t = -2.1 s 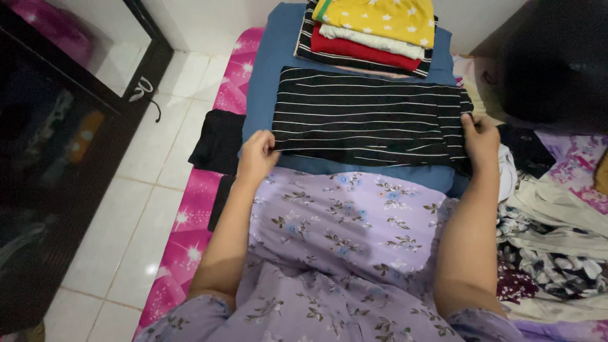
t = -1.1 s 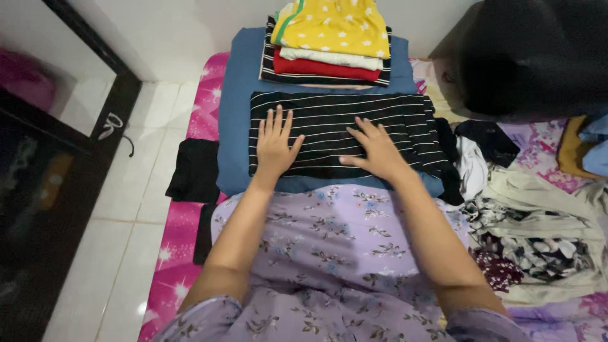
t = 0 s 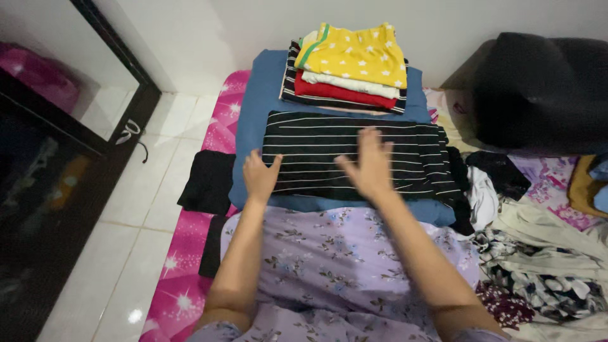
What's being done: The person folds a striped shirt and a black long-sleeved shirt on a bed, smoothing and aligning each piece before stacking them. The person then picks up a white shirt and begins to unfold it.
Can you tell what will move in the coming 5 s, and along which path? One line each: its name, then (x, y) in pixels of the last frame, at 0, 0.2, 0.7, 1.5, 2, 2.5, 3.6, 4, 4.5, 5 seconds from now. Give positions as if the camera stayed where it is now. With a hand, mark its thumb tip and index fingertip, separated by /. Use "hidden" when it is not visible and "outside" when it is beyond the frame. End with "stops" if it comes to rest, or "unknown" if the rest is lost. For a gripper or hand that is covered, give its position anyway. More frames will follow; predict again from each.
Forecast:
black garment with thin white stripes: (350, 155) (363, 154) (360, 156) (360, 155) (381, 156) (385, 158) (382, 158) (380, 158) (382, 164) (383, 163)
left hand: (281, 156)/(258, 149) (286, 165)/(273, 153) (276, 113)/(275, 114) (281, 100)/(277, 101) (326, 101)/(320, 99) (341, 120)/(337, 111) (336, 101)/(333, 101) (332, 103)/(328, 104) (371, 120)/(363, 113) (378, 118)/(374, 111)
right hand: (338, 159)/(366, 130) (285, 211)/(295, 162) (281, 193)/(275, 169) (279, 195)/(275, 170) (330, 170)/(336, 168) (367, 183)/(370, 176) (323, 203)/(323, 202) (328, 213)/(327, 212) (366, 197)/(375, 186) (376, 210)/(383, 206)

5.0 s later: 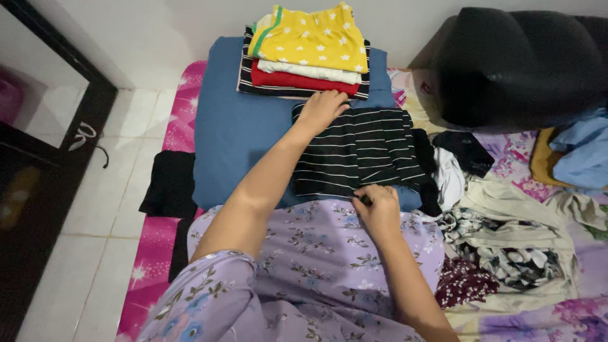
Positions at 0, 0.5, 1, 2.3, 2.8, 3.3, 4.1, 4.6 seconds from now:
black garment with thin white stripes: (356, 150) (363, 152) (356, 143) (358, 147) (357, 129) (346, 113) (315, 160) (310, 167)
left hand: (349, 106)/(345, 98) (330, 147)/(336, 133) (301, 108)/(301, 104) (321, 140)/(319, 136) (317, 135)/(303, 111) (302, 62)/(299, 46) (278, 107)/(266, 113) (303, 118)/(299, 93)
right hand: (352, 198)/(359, 193) (356, 195)/(352, 187) (296, 193)/(290, 177) (324, 182)/(312, 154) (356, 153)/(340, 124) (422, 66)/(410, 61) (352, 131)/(358, 137) (306, 123)/(309, 100)

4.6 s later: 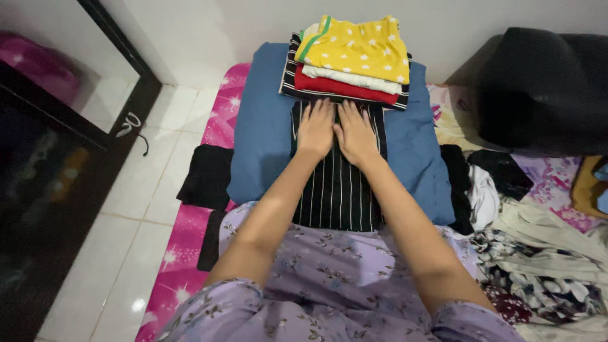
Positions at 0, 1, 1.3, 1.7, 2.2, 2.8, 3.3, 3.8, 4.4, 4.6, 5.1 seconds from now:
black garment with thin white stripes: (337, 171) (342, 166) (342, 165) (341, 164) (370, 38) (334, 170) (341, 141) (343, 145) (336, 145) stops
left hand: (335, 122)/(332, 98) (310, 102)/(294, 110) (311, 101)/(294, 109) (319, 127)/(309, 127) (325, 52)/(311, 19) (289, 200)/(299, 193) (317, 137)/(295, 135) (320, 130)/(316, 111) (318, 123)/(288, 126) (315, 125)/(296, 141) (302, 121)/(292, 125)
right hand: (337, 127)/(343, 105) (385, 102)/(388, 110) (384, 106)/(391, 116) (358, 125)/(363, 132) (416, 53)/(424, 24) (387, 217)/(354, 206) (376, 137)/(371, 143) (368, 130)/(383, 113) (360, 135)/(384, 124) (365, 132)/(376, 145) (372, 132)/(373, 139)

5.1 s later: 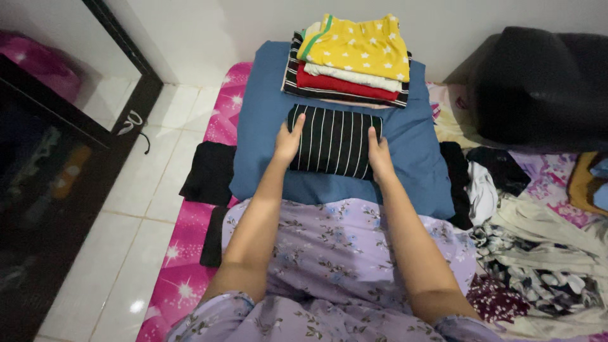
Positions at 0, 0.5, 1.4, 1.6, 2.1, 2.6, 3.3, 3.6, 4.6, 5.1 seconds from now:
black garment with thin white stripes: (334, 142) (363, 40) (363, 23) (361, 35) stops
black long-sleeved shirt: (456, 184) (456, 184) (456, 184) (456, 184) (456, 184) (456, 184) (456, 184) (480, 188) (479, 133) (444, 194)
left hand: (302, 117)/(292, 122) (319, 10)/(319, 20) (330, 1)/(314, 3) outside (346, 32)/(333, 4) (309, 85)/(293, 77) (401, 162)/(396, 145) (397, 158)/(399, 149) (409, 170)/(399, 130) (386, 147)/(392, 122)
right hand: (373, 128)/(373, 135) (412, 32)/(426, 29) (397, 23)/(421, 22) (382, 4)/outside (364, 37)/(384, 18) (385, 112)/(416, 94) (397, 161)/(404, 141) (437, 156)/(441, 144) (495, 121)/(485, 107) (421, 114)/(423, 81)

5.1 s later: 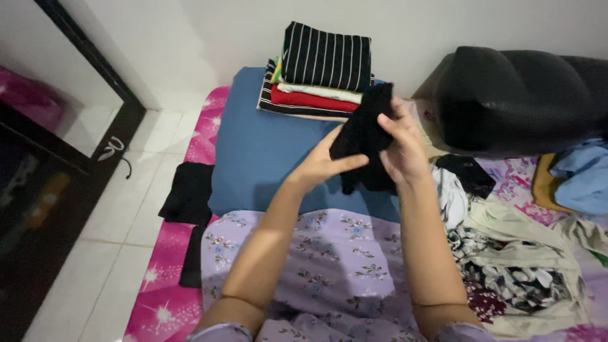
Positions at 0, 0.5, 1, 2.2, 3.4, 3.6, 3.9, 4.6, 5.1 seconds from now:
black long-sleeved shirt: (367, 143) (361, 163) (352, 176) (328, 145) (350, 105) (340, 106) (339, 83) (355, 106) (350, 81)
left hand: (356, 149)/(361, 128) (246, 108)/(258, 113) (353, 175)/(347, 148) (278, 112)/(278, 96) (168, 75)/(137, 25) (186, 65)/(162, 23) (183, 61)/(209, 42) (235, 65)/(269, 80) (248, 112)/(231, 63)
right hand: (383, 117)/(382, 91) (408, 129)/(413, 117) (356, 160)/(356, 122) (366, 111)/(359, 113) (499, 97)/(510, 72) (489, 74)/(507, 40) (487, 77)/(464, 55) (500, 69)/(487, 50) (441, 121)/(449, 84)

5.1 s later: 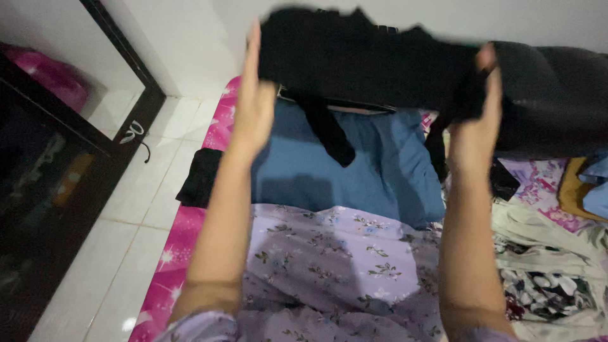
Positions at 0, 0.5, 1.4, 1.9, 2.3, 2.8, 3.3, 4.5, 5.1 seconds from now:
black long-sleeved shirt: (371, 66) (345, 148) (342, 156) (340, 163) (336, 163) (337, 157) (347, 145) (374, 133) (357, 152)
left hand: (267, 91)/(253, 39) (293, 180)/(289, 158) (308, 105)/(305, 94) (317, 120)/(313, 106) (321, 113)/(318, 107) (324, 102)/(320, 98) (344, 103)/(343, 95) (276, 119)/(264, 123) (332, 139)/(332, 134)
right hand: (468, 107)/(479, 68) (387, 198)/(393, 170) (396, 126)/(407, 113) (396, 137)/(401, 139) (380, 136)/(389, 135) (391, 138)/(389, 126) (385, 96)/(389, 92) (448, 97)/(445, 106) (347, 147)/(349, 138)

